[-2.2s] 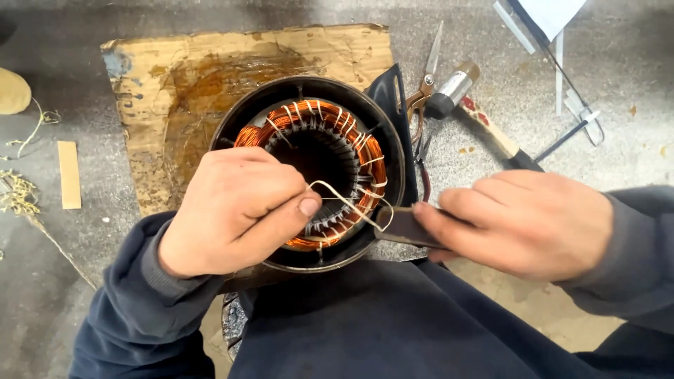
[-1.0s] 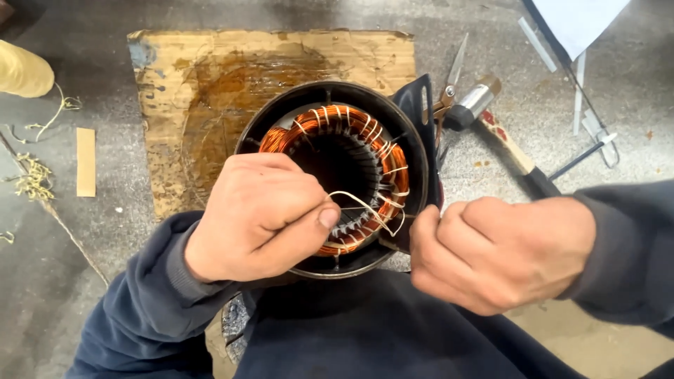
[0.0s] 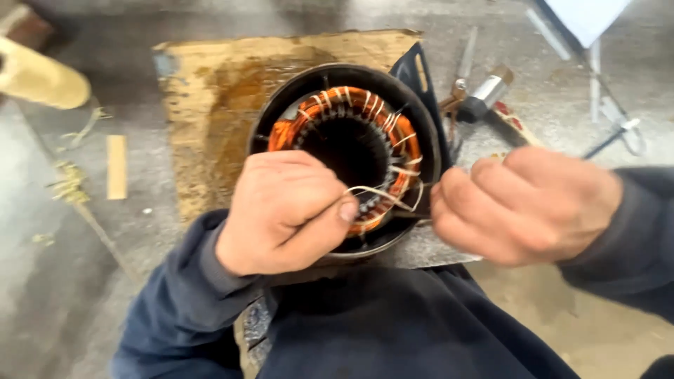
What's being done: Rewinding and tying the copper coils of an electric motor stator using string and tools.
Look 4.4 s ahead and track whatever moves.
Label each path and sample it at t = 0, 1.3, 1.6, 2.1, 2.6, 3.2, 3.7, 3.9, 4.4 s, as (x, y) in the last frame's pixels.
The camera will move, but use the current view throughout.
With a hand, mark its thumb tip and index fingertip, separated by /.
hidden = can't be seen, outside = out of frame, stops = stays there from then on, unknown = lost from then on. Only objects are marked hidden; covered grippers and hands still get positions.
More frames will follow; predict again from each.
motor stator with copper coils: (343, 161) (343, 161) (343, 161) (343, 161) (326, 164) (322, 152) (321, 157) (323, 158) (328, 157)
white lacing string: (379, 193) (360, 204) (453, 186) (500, 196) (417, 242) (381, 275) (370, 284) (368, 288) (379, 212)
flat dark brown wedge tool: (419, 205) (481, 150) stops
left hand: (348, 205)/(336, 214) (327, 211)/(327, 226) (448, 214)/(412, 218) (483, 232)/(475, 212) (391, 236)/(374, 184) (370, 254)/(364, 198) (371, 237)/(360, 200) (373, 238)/(362, 202) (377, 238)/(368, 204)
right hand: (450, 182)/(450, 175) (483, 154)/(494, 141) (462, 151)/(462, 123) (439, 189)/(415, 175) (447, 224)/(461, 211) (460, 258)/(459, 239) (427, 286)/(446, 266) (420, 304)/(445, 279) (429, 232)/(420, 235)

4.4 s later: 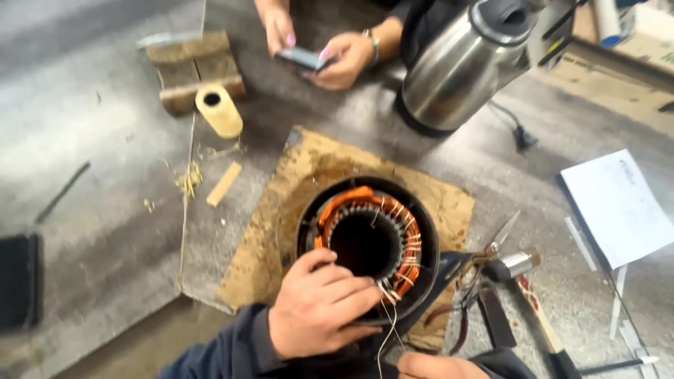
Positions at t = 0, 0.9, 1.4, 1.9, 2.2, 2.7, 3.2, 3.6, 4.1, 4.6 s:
motor stator with copper coils: (365, 247) (373, 246) (366, 245) (367, 243) (367, 244) (374, 251) (368, 247) (368, 228) (375, 236) (373, 237)
white lacing string: (388, 335) (393, 318) (386, 310) (399, 311) (411, 315) (400, 311) (434, 299) (406, 284) (416, 319) (408, 329)
left hand: (376, 329)/(379, 293) (382, 327)/(384, 291) (378, 320)/(377, 289) (377, 324)/(375, 288) (379, 324)/(375, 289) (381, 326)/(378, 290) (378, 323)/(381, 289) (380, 304)/(383, 272) (383, 313)/(386, 280) (411, 306)/(385, 274)
right hand: (427, 378)/(418, 378) (403, 304)/(403, 292) (396, 332)/(403, 303) (422, 328)/(421, 321) (456, 361)/(456, 351) (432, 351)/(431, 349) (448, 290)/(430, 288) (446, 251)/(424, 283) (483, 348)/(454, 377) (474, 365)/outside

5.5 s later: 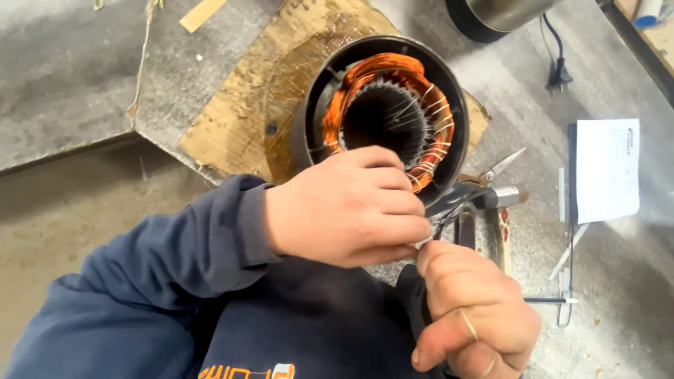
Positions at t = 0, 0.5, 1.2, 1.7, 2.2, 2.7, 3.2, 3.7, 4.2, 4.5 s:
motor stator with copper coils: (381, 123) (394, 139) (400, 131) (407, 143) (401, 146) (405, 146) (401, 134) (391, 123) (390, 128) (384, 126)
white lacing string: (463, 319) (539, 236) (511, 299) (494, 321) (391, 238) (396, 248) (396, 244) (427, 272) (381, 258) (409, 237)
left hand: (410, 251)/(418, 232) (428, 230)/(434, 233) (420, 234)/(418, 218) (416, 236)/(410, 211) (382, 236)/(389, 202) (384, 240)/(393, 199) (382, 231)/(391, 196) (377, 220)/(387, 182) (376, 220)/(387, 183) (375, 213)/(387, 179)
right hand: (479, 360)/(421, 346) (559, 274)/(465, 272) (553, 346)/(451, 346) (534, 369)/(439, 342) (393, 331)/(416, 316) (380, 378)/(372, 364) outside/(354, 371) (466, 365)/(480, 344) (396, 217)/(399, 184) (406, 210)/(406, 183)

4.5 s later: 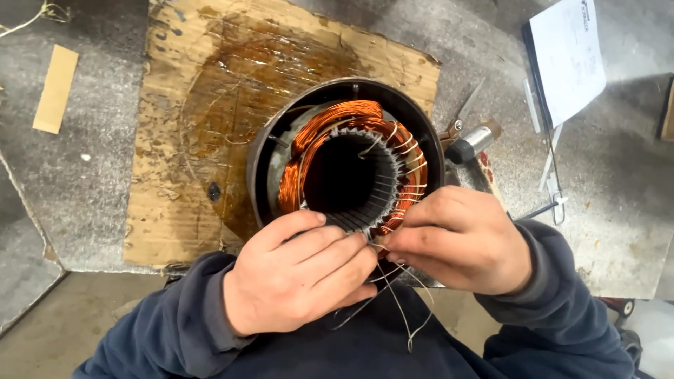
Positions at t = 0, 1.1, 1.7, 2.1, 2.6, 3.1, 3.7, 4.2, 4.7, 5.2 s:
motor stator with copper coils: (345, 177) (357, 180) (363, 185) (365, 189) (365, 187) (366, 185) (367, 188) (368, 190) (384, 197) (377, 193)
white lacing string: (413, 295) (410, 291) (399, 266) (415, 266) (409, 274) (421, 263) (436, 242) (444, 273) (439, 317) (423, 305)
left hand: (371, 282)/(371, 247) (380, 277)/(379, 248) (383, 278)/(382, 250) (383, 285)/(386, 256) (387, 283)/(388, 258) (386, 282)/(388, 256) (386, 284)/(387, 255) (380, 280)/(382, 259) (399, 278)/(393, 254) (395, 251)/(389, 233)
right hand: (398, 254)/(391, 237) (400, 261)/(404, 242) (400, 280)/(408, 249) (444, 308)/(438, 276) (448, 317)/(436, 270) (452, 298)/(455, 264) (471, 318)/(437, 274) (487, 301)/(433, 304) (502, 246)/(456, 280) (498, 288)/(450, 301)

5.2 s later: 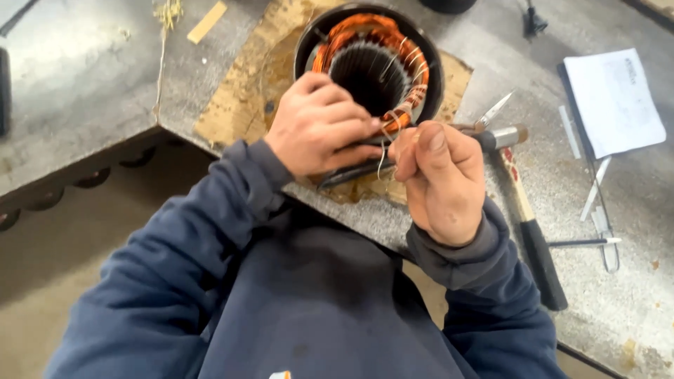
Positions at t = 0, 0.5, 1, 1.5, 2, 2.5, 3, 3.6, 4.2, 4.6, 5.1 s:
motor stator with copper coils: (368, 76) (366, 66) (368, 70) (368, 71) (366, 83) (364, 85) (360, 87) (358, 83) (358, 82) (359, 89) (361, 80)
white lacing string: (382, 156) (378, 142) (374, 145) (371, 142) (375, 165) (373, 175) (372, 168) (371, 174) (371, 167) (373, 159) (377, 160)
left hand: (378, 145)/(373, 121) (384, 137)/(378, 109) (380, 127)/(359, 124) (371, 148)/(367, 113) (369, 145)/(361, 136) (367, 145)/(360, 137) (356, 145)/(374, 134) (359, 145)/(373, 129) (368, 145)/(372, 132) (358, 152)/(372, 143) (370, 143)/(372, 131)
right hand: (442, 132)/(410, 172) (441, 139)/(415, 169) (432, 167)/(410, 196) (406, 185)/(396, 211) (399, 242)/(399, 248) (395, 252)/(400, 257) (389, 239)/(409, 248) (385, 241)/(399, 247) (381, 240)/(397, 245) (402, 237)/(406, 245) (396, 237)/(400, 245)

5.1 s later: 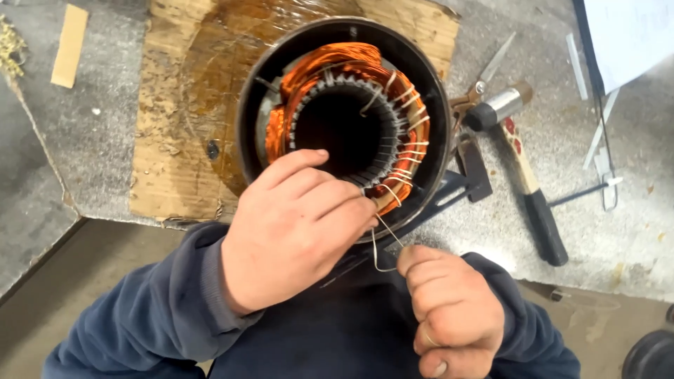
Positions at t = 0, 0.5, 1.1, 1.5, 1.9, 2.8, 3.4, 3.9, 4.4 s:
motor stator with copper coils: (341, 128) (343, 134) (333, 127) (335, 132) (334, 130) (340, 140) (342, 138) (338, 140) (332, 140)
white lacing string: (383, 242) (379, 248) (399, 237) (411, 264) (418, 271) (393, 244) (411, 234) (473, 279) (456, 260)
left hand: (371, 224)/(371, 211) (368, 225)/(372, 212) (365, 265)/(366, 208) (359, 242)/(363, 211) (357, 242)/(362, 211) (366, 247)/(368, 216) (367, 242)/(370, 212) (365, 244)/(367, 215) (362, 245)/(368, 219)
right hand: (428, 369)/(427, 346) (438, 369)/(430, 346) (488, 264)/(501, 238) (383, 216)/(394, 193) (382, 214)/(396, 203) (415, 233)/(408, 220) (482, 317)/(465, 306) outside (495, 315)/(459, 274)

